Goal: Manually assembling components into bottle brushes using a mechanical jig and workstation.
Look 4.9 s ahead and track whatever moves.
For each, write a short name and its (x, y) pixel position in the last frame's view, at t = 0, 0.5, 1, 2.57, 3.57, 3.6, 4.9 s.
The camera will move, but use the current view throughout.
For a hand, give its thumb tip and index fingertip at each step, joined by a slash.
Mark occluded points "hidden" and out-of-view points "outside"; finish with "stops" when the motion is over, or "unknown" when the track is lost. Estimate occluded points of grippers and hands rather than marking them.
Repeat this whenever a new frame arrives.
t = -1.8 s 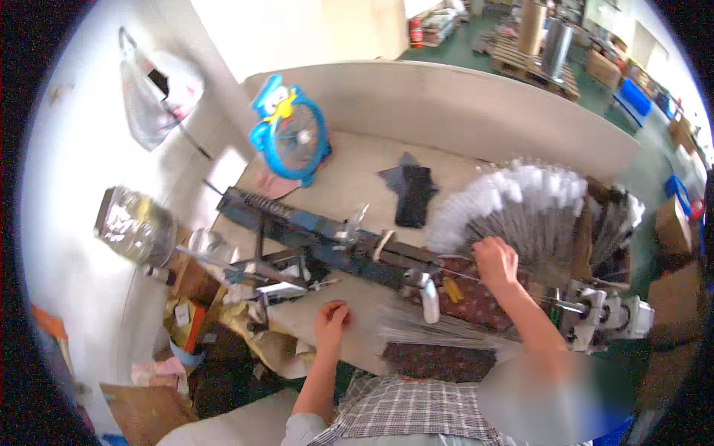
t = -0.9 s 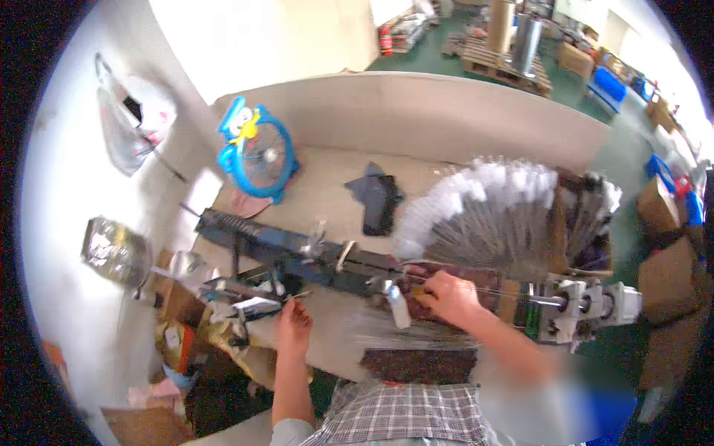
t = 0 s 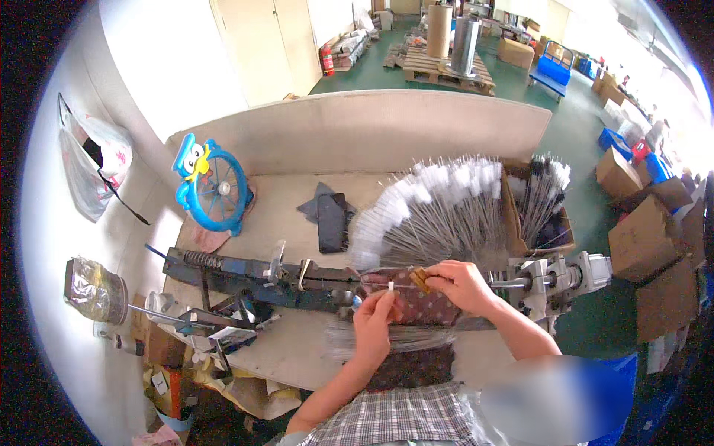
small yellow comb tool: (421, 279) (419, 294) (386, 290) hidden hidden hidden (384, 292)
white-bristled wire brush: (389, 287) (376, 286) (371, 285) (376, 287) (376, 285) (376, 285) (387, 285)
left hand: (385, 295)/(392, 296) (379, 291)/(385, 291) (371, 291)/(384, 296) (374, 291)/(375, 294) (374, 292)/(373, 290) (375, 292)/(373, 289) (345, 294)/(375, 284)
right hand: (430, 281)/(429, 272) (429, 294)/(425, 283) (388, 283)/(387, 278) (390, 297)/(387, 282) (393, 298)/(390, 281) (394, 298)/(391, 281) (418, 303)/(415, 293)

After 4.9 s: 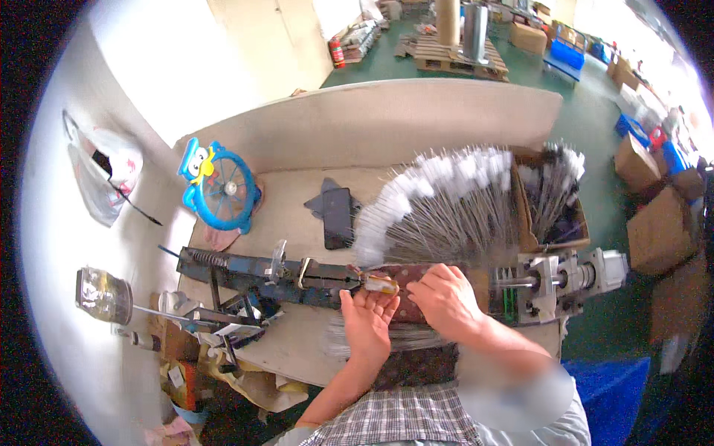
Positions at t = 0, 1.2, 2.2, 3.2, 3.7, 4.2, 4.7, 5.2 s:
white clamp lever handle: hidden (321, 308) (321, 308) (321, 308) (321, 308) (321, 308) (321, 310) (371, 313)
white-bristled wire brush: hidden hidden hidden (421, 307) (398, 279) (407, 293) (400, 287) (393, 282)
left hand: (343, 291)/(375, 280) (255, 349)/(261, 345) (421, 347)/(428, 346) (469, 354)/(480, 344) (459, 275)/(467, 277) (407, 292)/(415, 295) (315, 305)/(337, 298) (368, 304)/(368, 304)
right hand: (417, 300)/(413, 289) (434, 334)/(439, 328) (443, 333)/(441, 326) (468, 298)/(468, 294) (497, 279)/(496, 270) (443, 297)/(435, 287) (371, 285)/(373, 284) (402, 324)/(391, 316)

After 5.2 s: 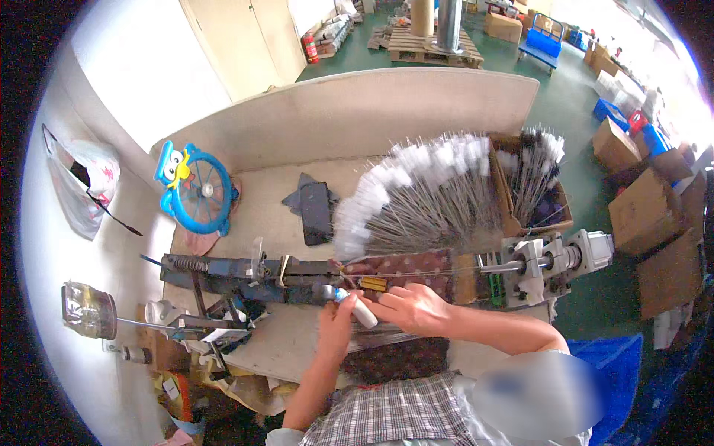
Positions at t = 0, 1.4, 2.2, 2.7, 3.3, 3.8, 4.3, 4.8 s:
small yellow comb tool: (373, 284) (373, 284) (403, 265) (415, 289) (373, 279) (371, 278) (368, 277) hidden
white-bristled wire brush: (379, 275) (378, 267) (372, 275) (393, 275) (363, 276) (357, 276) (357, 275) (363, 276)
left hand: (355, 300)/(355, 300) (258, 327)/(269, 326) (351, 311)/(354, 309) (390, 281)/(395, 282) (362, 284)/(374, 287) (337, 284)/(354, 278) (358, 282)/(359, 278) (360, 283)/(361, 278)
right hand: (391, 317)/(380, 311) (401, 257)/(401, 249) (422, 266)/(411, 255) (428, 287)/(422, 278) (376, 277)/(375, 269) (363, 288)/(362, 267) (381, 288)/(375, 275) (384, 286)/(379, 272)

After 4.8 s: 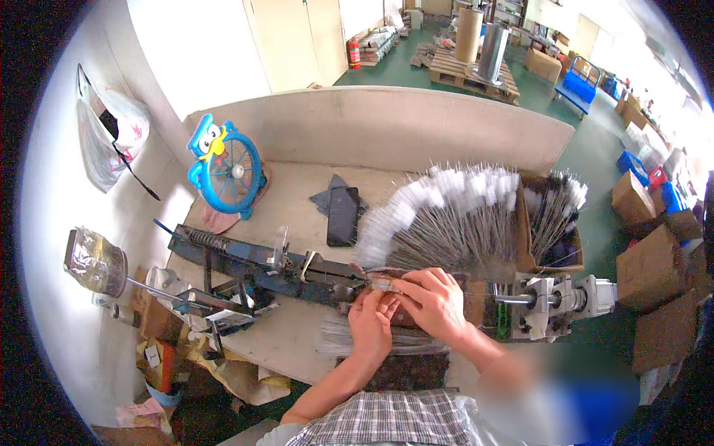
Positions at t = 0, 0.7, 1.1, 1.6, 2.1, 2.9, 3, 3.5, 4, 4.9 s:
white clamp lever handle: (370, 313) (370, 313) (370, 313) (370, 313) (370, 313) (370, 313) (370, 313) (383, 308) (324, 302) (324, 302)
white-bristled wire brush: (382, 284) (377, 283) (379, 283) (383, 285) (385, 285) (396, 286) (396, 286) (396, 286) (416, 322) hidden
white-bristled wire brush: hidden hidden hidden hidden hidden hidden hidden hidden (461, 241) (377, 287)
left hand: (378, 290)/(379, 287) (374, 290)/(376, 293) (372, 290)/(376, 290) (372, 289)/(378, 282) (353, 297)/(377, 291) (213, 340)/(219, 338) (229, 340)/(235, 337) (396, 303)/(404, 309) (408, 342)/(416, 352) (371, 335)/(369, 323)
right hand: (402, 298)/(400, 283) (391, 298)/(387, 284) (392, 296)/(390, 281) (403, 297)/(403, 283) (422, 308)/(417, 293) (440, 337)/(441, 332) (447, 333)/(448, 328) (457, 333)/(449, 324) (526, 273)/(523, 258) (398, 295)/(399, 291)

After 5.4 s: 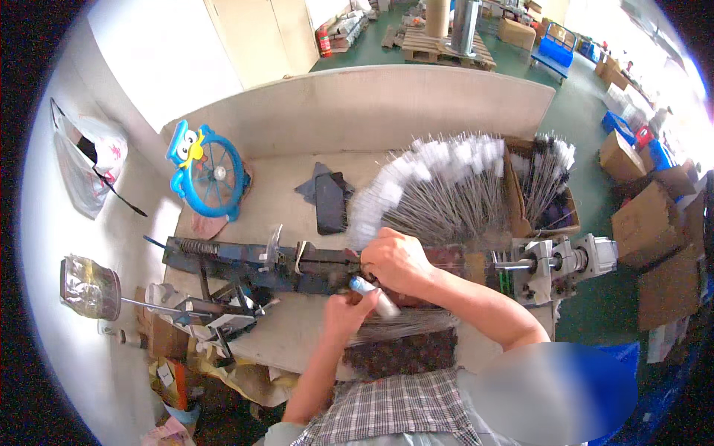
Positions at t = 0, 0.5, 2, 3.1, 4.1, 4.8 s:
small yellow comb tool: (388, 272) (388, 272) (420, 264) (387, 268) hidden hidden
white-bristled wire brush: (381, 267) (387, 266) (410, 265) (377, 263) stops
left hand: (367, 291)/(368, 303) (377, 290)/(374, 290) (407, 270)/(413, 271) (364, 265)/(383, 266) (376, 271)/(377, 271) (379, 271)/(378, 270)
right hand: (370, 266)/(374, 266) (406, 301)/(399, 296) (435, 265)/(433, 256) (391, 264)/(391, 257) (393, 276)/(385, 263) (392, 278)/(389, 257)

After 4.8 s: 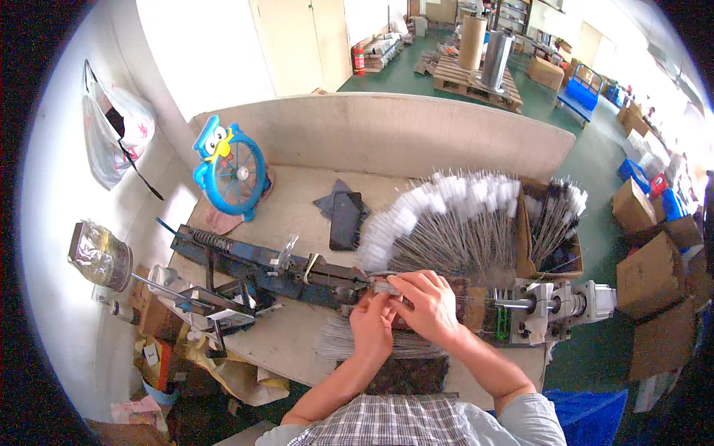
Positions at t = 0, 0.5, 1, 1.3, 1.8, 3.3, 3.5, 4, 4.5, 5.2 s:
white-bristled wire brush: (385, 287) (386, 285) (390, 289) (395, 288) (395, 288) (392, 254) hidden hidden hidden hidden
thin folded metal wire: hidden hidden hidden hidden hidden hidden hidden (431, 295) (399, 295) (407, 297)
black bristle dispenser lever: (218, 347) (218, 347) (218, 347) (218, 347) (196, 334) (221, 347) stops
left hand: (383, 293)/(382, 292) (377, 292)/(381, 289) (350, 292)/(384, 286) (361, 315)/(373, 304) (190, 336)/(197, 336) (476, 301)/(476, 293) (453, 272)/(451, 270) (400, 354)/(403, 346) (389, 326)/(379, 317) (378, 316)/(373, 314)
right hand: (395, 301)/(395, 281) (394, 297)/(398, 278) (420, 303)/(421, 297) (431, 341)/(432, 335) (441, 341)/(449, 339) (449, 348)/(447, 341) (463, 332)/(464, 328) (481, 305)/(475, 299) (426, 303)/(429, 300) (431, 322)/(434, 317)

